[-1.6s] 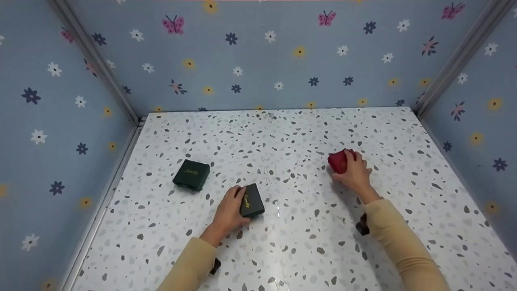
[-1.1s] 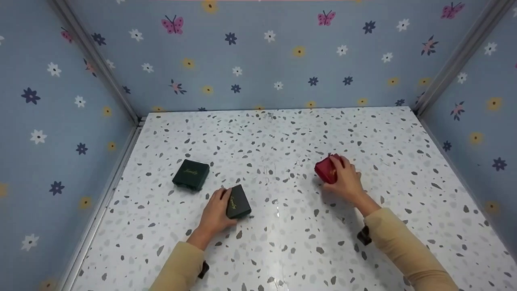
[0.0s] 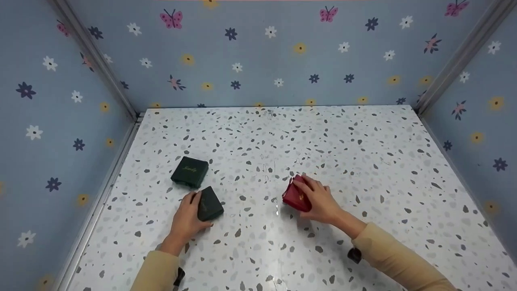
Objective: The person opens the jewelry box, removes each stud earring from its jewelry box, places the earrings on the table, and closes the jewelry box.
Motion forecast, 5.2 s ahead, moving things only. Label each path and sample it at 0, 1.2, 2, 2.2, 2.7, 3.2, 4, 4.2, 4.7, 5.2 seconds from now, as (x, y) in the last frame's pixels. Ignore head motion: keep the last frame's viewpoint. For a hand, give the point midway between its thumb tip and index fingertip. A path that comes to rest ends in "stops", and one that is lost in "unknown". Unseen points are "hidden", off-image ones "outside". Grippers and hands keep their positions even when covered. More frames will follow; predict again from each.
dark green jewelry box: (209, 204) (187, 204) (185, 203) (185, 204) (178, 206) stops
red jewelry box base: (296, 196) (283, 214) stops
red jewelry box lid: (297, 193) (283, 210) stops
left hand: (201, 203) (178, 203) (175, 201) (175, 201) (183, 193) (201, 190) (234, 194) (241, 197) (258, 204) (266, 206)
right hand: (290, 193) (276, 210) stops

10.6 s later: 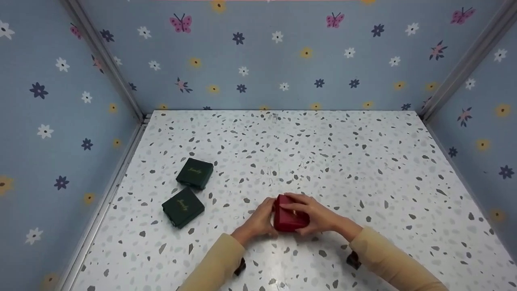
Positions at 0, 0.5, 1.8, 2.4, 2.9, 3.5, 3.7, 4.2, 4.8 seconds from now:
red jewelry box lid: (292, 212) (303, 209) (323, 210) (321, 211) (321, 212) (327, 212) stops
right hand: (285, 215) (294, 213) (315, 212) (312, 212) (311, 211) (305, 202) (303, 200) (295, 200) (288, 202)

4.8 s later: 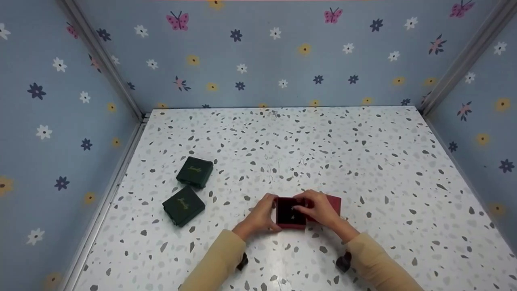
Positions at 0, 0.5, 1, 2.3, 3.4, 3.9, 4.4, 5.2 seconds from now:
small stud earring: (292, 209) (292, 209) (291, 208) (292, 209) (293, 206) (291, 196) (288, 187) (283, 176)
right hand: (288, 199) (287, 201) (285, 202) (286, 204) (287, 201) (285, 191) (283, 183) (279, 172)

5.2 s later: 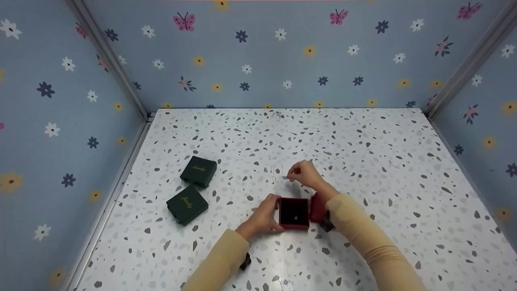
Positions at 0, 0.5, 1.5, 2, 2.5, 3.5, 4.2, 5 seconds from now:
right hand: (282, 173) (281, 169) (281, 168) (282, 167) (285, 162) (287, 170) (288, 183) (288, 200)

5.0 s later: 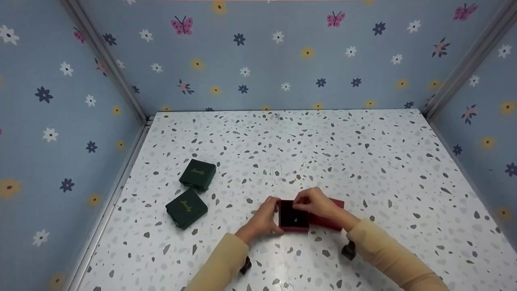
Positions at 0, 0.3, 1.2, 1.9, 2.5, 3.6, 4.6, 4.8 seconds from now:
small stud earring: (296, 220) (296, 220) (295, 220) (296, 221) (296, 219) (292, 209) (289, 191) (288, 189)
right hand: (287, 203) (288, 208) (290, 215) (291, 216) (292, 215) (288, 204) (283, 186) (282, 183)

